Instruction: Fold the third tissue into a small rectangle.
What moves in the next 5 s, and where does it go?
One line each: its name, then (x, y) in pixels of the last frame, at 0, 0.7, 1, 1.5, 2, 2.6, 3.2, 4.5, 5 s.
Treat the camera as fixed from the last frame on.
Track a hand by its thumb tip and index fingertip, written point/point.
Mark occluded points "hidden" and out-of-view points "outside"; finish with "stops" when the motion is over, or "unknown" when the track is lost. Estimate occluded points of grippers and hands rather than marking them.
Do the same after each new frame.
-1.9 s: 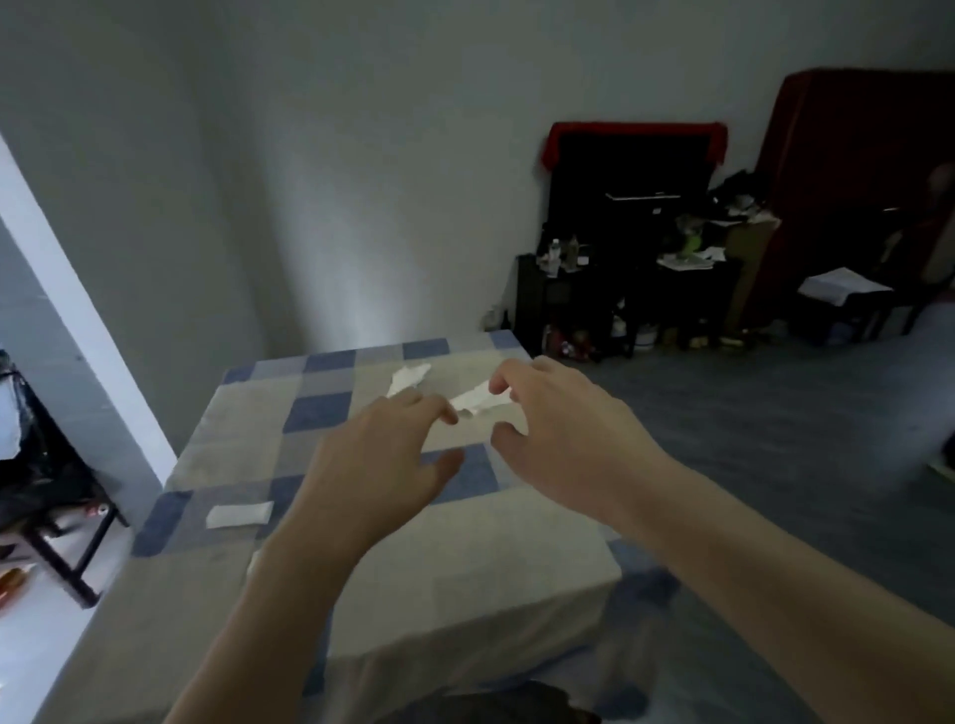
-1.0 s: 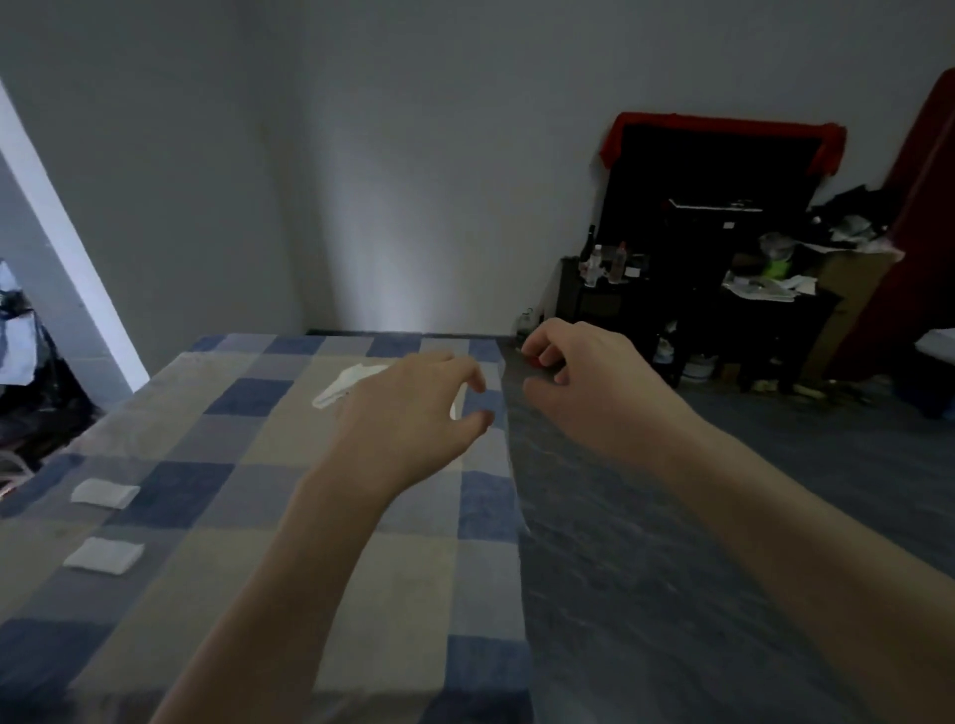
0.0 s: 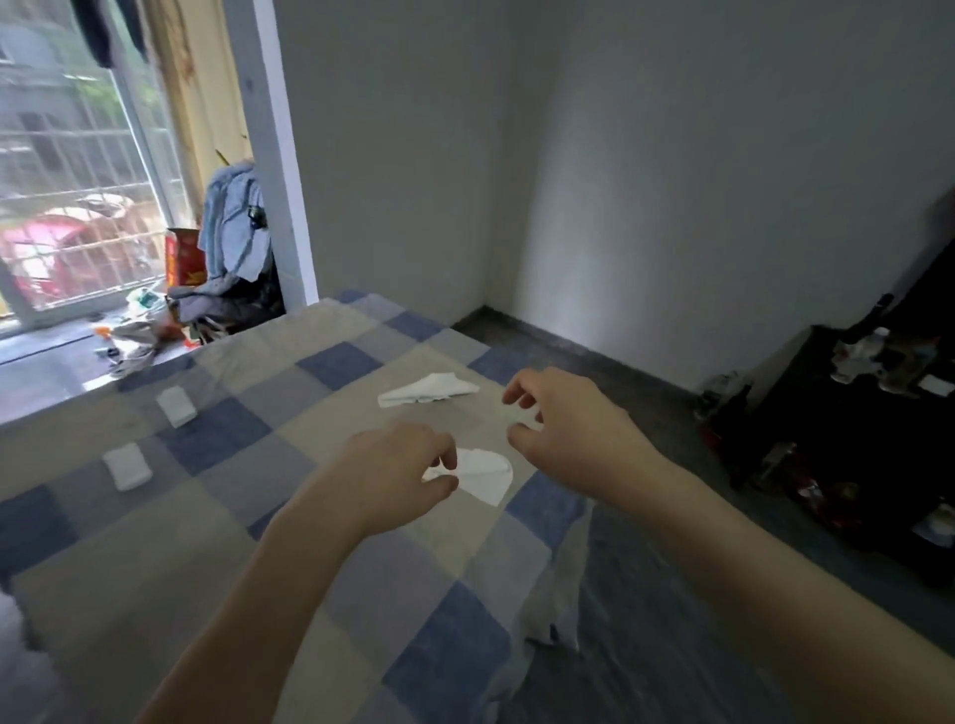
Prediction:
white paper tissue: (477, 473) (477, 473) (477, 473) (480, 446) (419, 415) (423, 366) (403, 375) (429, 404) (429, 404)
left hand: (459, 473)/(458, 462) (468, 466)/(460, 463) (420, 479)/(406, 473) (447, 425)/(449, 427) (415, 387)/(414, 387) (389, 361)/(390, 364) (354, 363)/(359, 360) (424, 489)/(398, 468) (409, 495)/(377, 484)
right hand: (504, 422)/(503, 394) (499, 410)/(491, 395) (502, 443)/(491, 433) (444, 420)/(432, 401) (418, 393)/(406, 387) (406, 356)/(385, 335) (400, 347)/(391, 353) (420, 482)/(398, 466) (395, 473)/(371, 455)

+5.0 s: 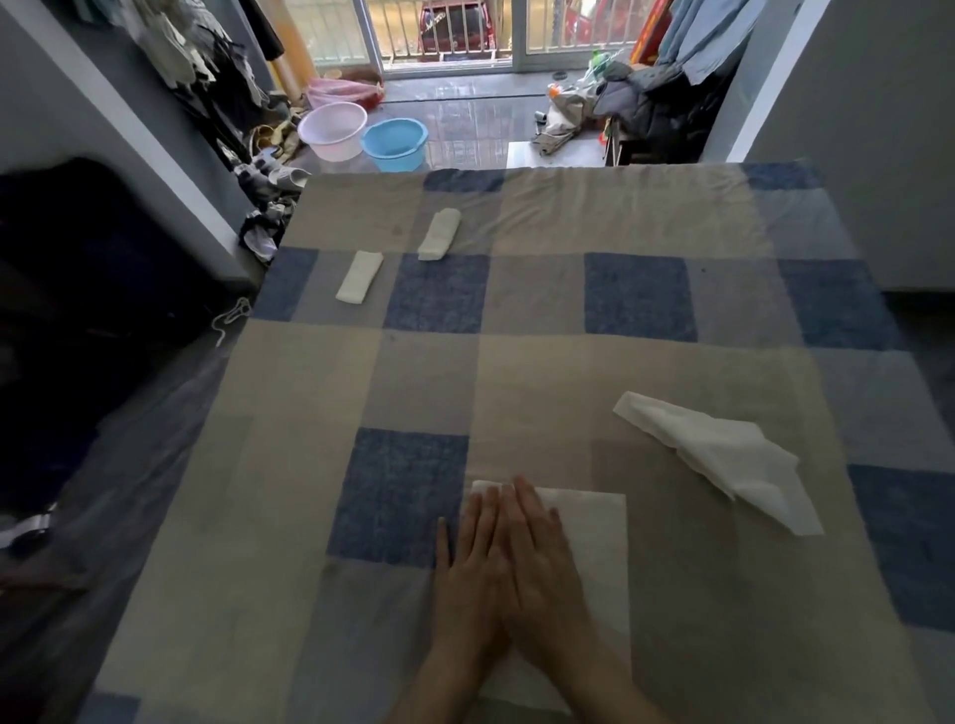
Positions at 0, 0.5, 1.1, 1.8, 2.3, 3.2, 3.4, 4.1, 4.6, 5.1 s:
white paper tissue: (575, 582) (575, 582) (575, 582) (549, 634) (548, 640) (543, 682) (544, 685) (544, 671) (542, 659) (542, 659)
left hand: (517, 570)/(505, 510) (550, 557)/(539, 499) (488, 510)/(475, 459) (483, 488)/(484, 487) (478, 490)/(475, 492) (449, 659)/(438, 663) (446, 686)/(435, 683) (456, 687)/(438, 689) (529, 660)/(542, 587) (520, 630)/(516, 562)
right hand: (500, 549)/(505, 489) (559, 565)/(566, 504) (575, 557)/(604, 503) (630, 515)/(629, 518) (639, 530)/(642, 536) (625, 712)/(637, 699) (630, 721)/(645, 708) outside/(626, 719) (523, 649)/(537, 577) (580, 641)/(602, 592)

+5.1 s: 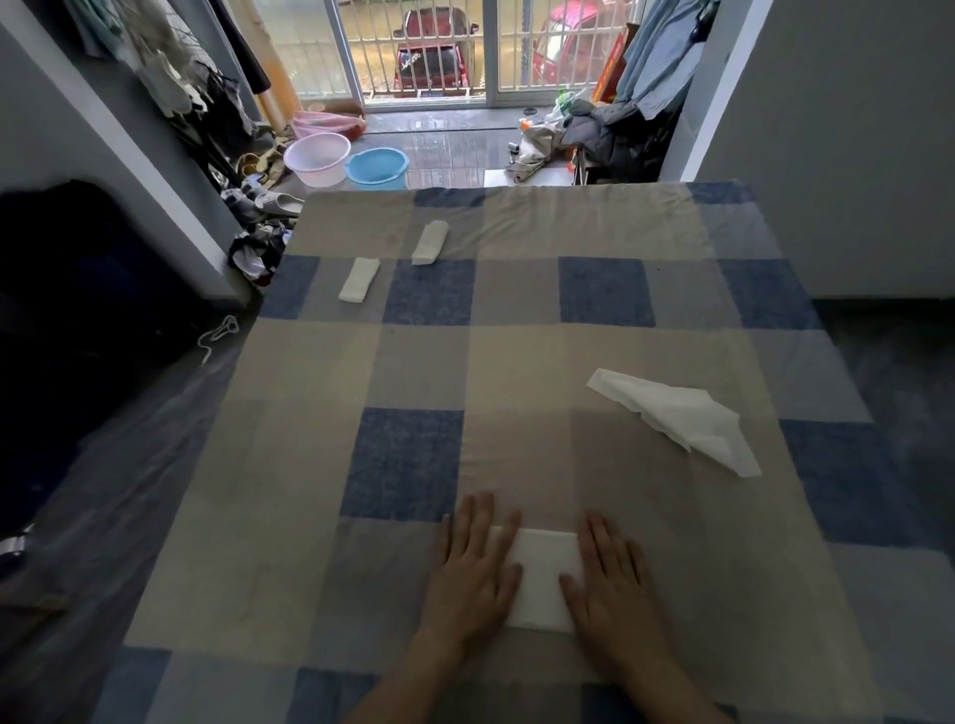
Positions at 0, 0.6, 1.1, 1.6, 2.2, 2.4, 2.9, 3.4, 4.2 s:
white paper tissue: (537, 579) (551, 587) (544, 585) (579, 483) (557, 569) (557, 552) (553, 534) (555, 537) (569, 539)
left hand: (515, 569)/(509, 512) (523, 582)/(509, 516) (568, 502)/(574, 504) (523, 485)/(523, 479) (522, 627)/(520, 577) (527, 581)/(506, 581) (521, 557)/(503, 559) (511, 526)/(499, 514) (557, 584)/(547, 520)
right hand: (566, 570)/(584, 536) (575, 550)/(589, 555) (581, 547)/(586, 542) (598, 512)/(598, 517) (585, 607)/(579, 598) (580, 548)/(585, 536) (576, 522)/(581, 500) (578, 528)/(583, 506) (583, 553)/(605, 525)

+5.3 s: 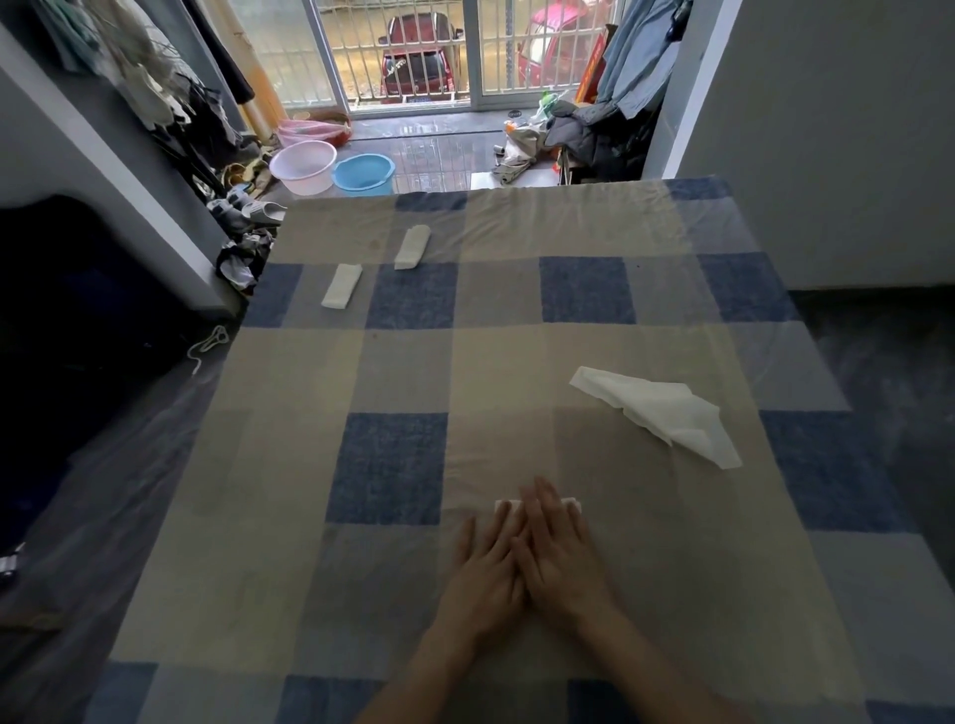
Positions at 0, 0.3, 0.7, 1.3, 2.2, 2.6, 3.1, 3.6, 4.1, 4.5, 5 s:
white paper tissue: (534, 519) (534, 519) (536, 549) (537, 551) (533, 561) (541, 552) (558, 554) (551, 549) (540, 545) stops
left hand: (526, 582)/(532, 523) (513, 555)/(521, 515) (513, 523)/(518, 497) (516, 522)/(522, 502) (506, 576)/(509, 559) (514, 531)/(509, 507) (532, 547)/(539, 535) (547, 620)/(539, 547) (548, 626)/(550, 558) (531, 609)/(534, 539) (534, 571)/(534, 528)
right hand: (517, 540)/(524, 491) (551, 549)/(559, 506) (544, 531)/(549, 484) (551, 527)/(548, 504) (564, 588)/(558, 570) (566, 554)/(572, 533) (568, 550)/(577, 538) (567, 546)/(576, 530) (567, 553)/(567, 516) (546, 607)/(559, 551) (544, 604)/(560, 556)

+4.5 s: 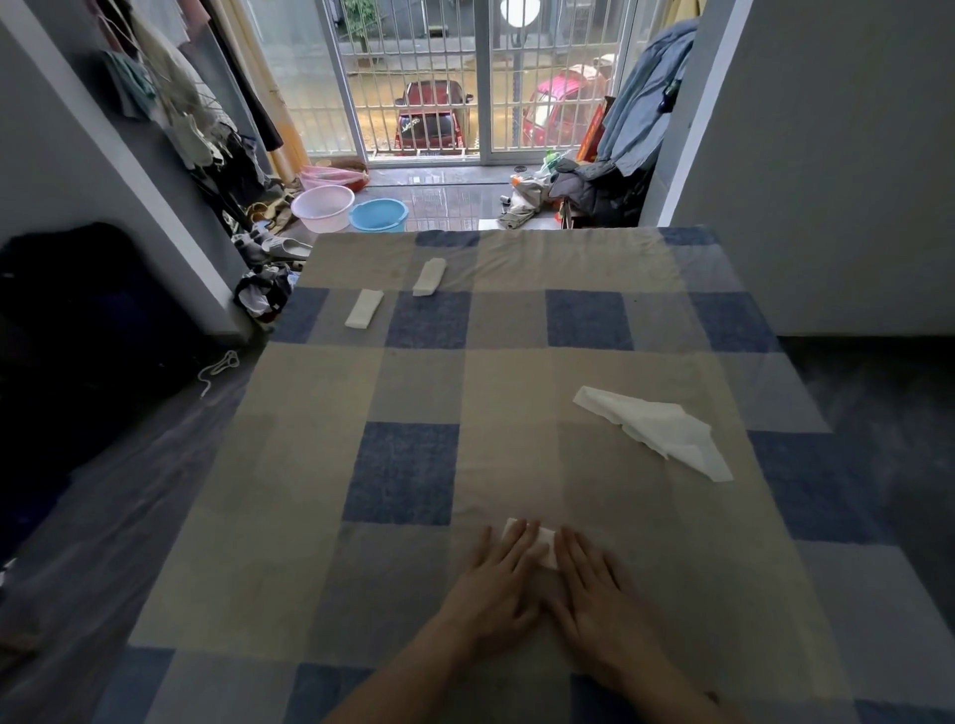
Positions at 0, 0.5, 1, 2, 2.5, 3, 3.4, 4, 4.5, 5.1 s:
white paper tissue: (542, 545) (542, 545) (544, 546) (549, 546) (561, 543) (454, 527) (389, 438) (401, 417) (397, 426) (397, 426)
left hand: (536, 607)/(539, 542) (540, 569)/(539, 532) (525, 535)/(527, 525) (545, 559)/(544, 518) (557, 544)/(546, 540) (455, 523)/(452, 532) (381, 440)/(387, 430) (405, 440)/(406, 406) (629, 474)/(628, 465) outside
right hand: (550, 606)/(562, 556) (548, 602)/(563, 561) (560, 572)/(559, 560) (560, 548)/(561, 528) (555, 554)/(571, 549) (469, 523)/(469, 499) (487, 513)/(484, 502) (548, 525)/(546, 519) (709, 547)/(702, 534) outside

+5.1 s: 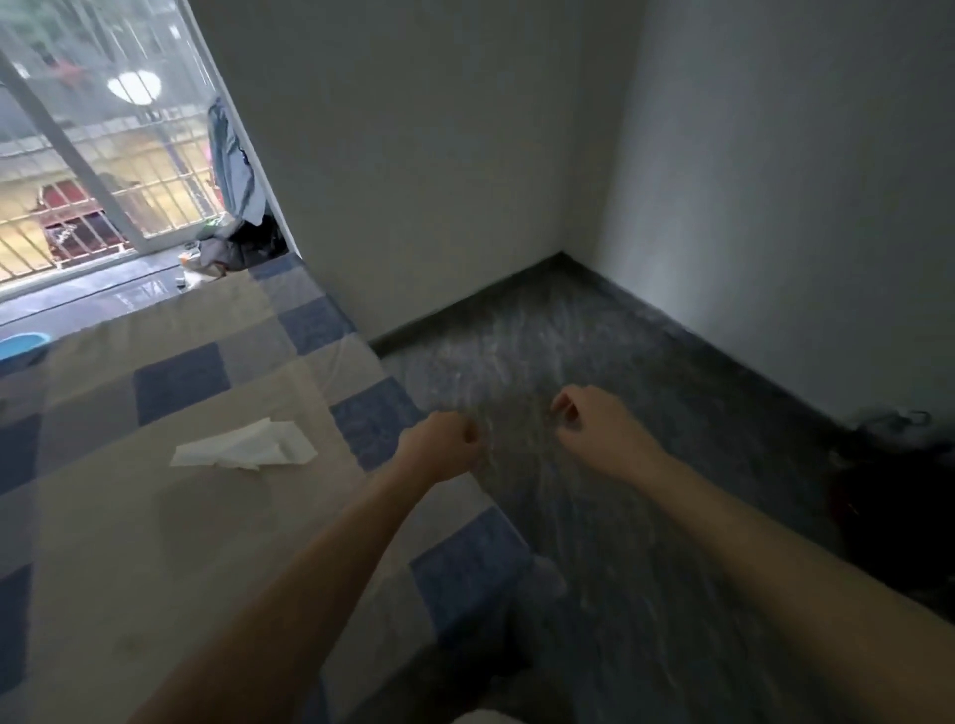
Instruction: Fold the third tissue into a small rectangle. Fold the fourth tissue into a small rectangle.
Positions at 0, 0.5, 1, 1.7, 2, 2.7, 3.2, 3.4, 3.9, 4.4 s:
white paper tissue: (248, 446) (248, 446) (248, 446) (248, 446) (248, 446) (238, 399) (240, 374) (186, 370) (192, 372) (305, 387)
left hand: (476, 436)/(464, 454) (475, 370)/(472, 377) (428, 370)/(426, 378) (358, 391)/(345, 403) (307, 429)/(297, 440) (286, 374)/(277, 380) (201, 376)/(218, 380) (130, 366)/(122, 367) (246, 397)/(236, 383) (315, 344)/(317, 355)
right hand: (558, 430)/(557, 410) (519, 352)/(513, 340) (439, 337)/(428, 332) (364, 319)/(352, 322) (328, 318)/(318, 321) (284, 362)/(235, 364) (205, 322)/(219, 324) (164, 297)/(164, 306) (243, 316)/(240, 311) (290, 326)/(291, 331)

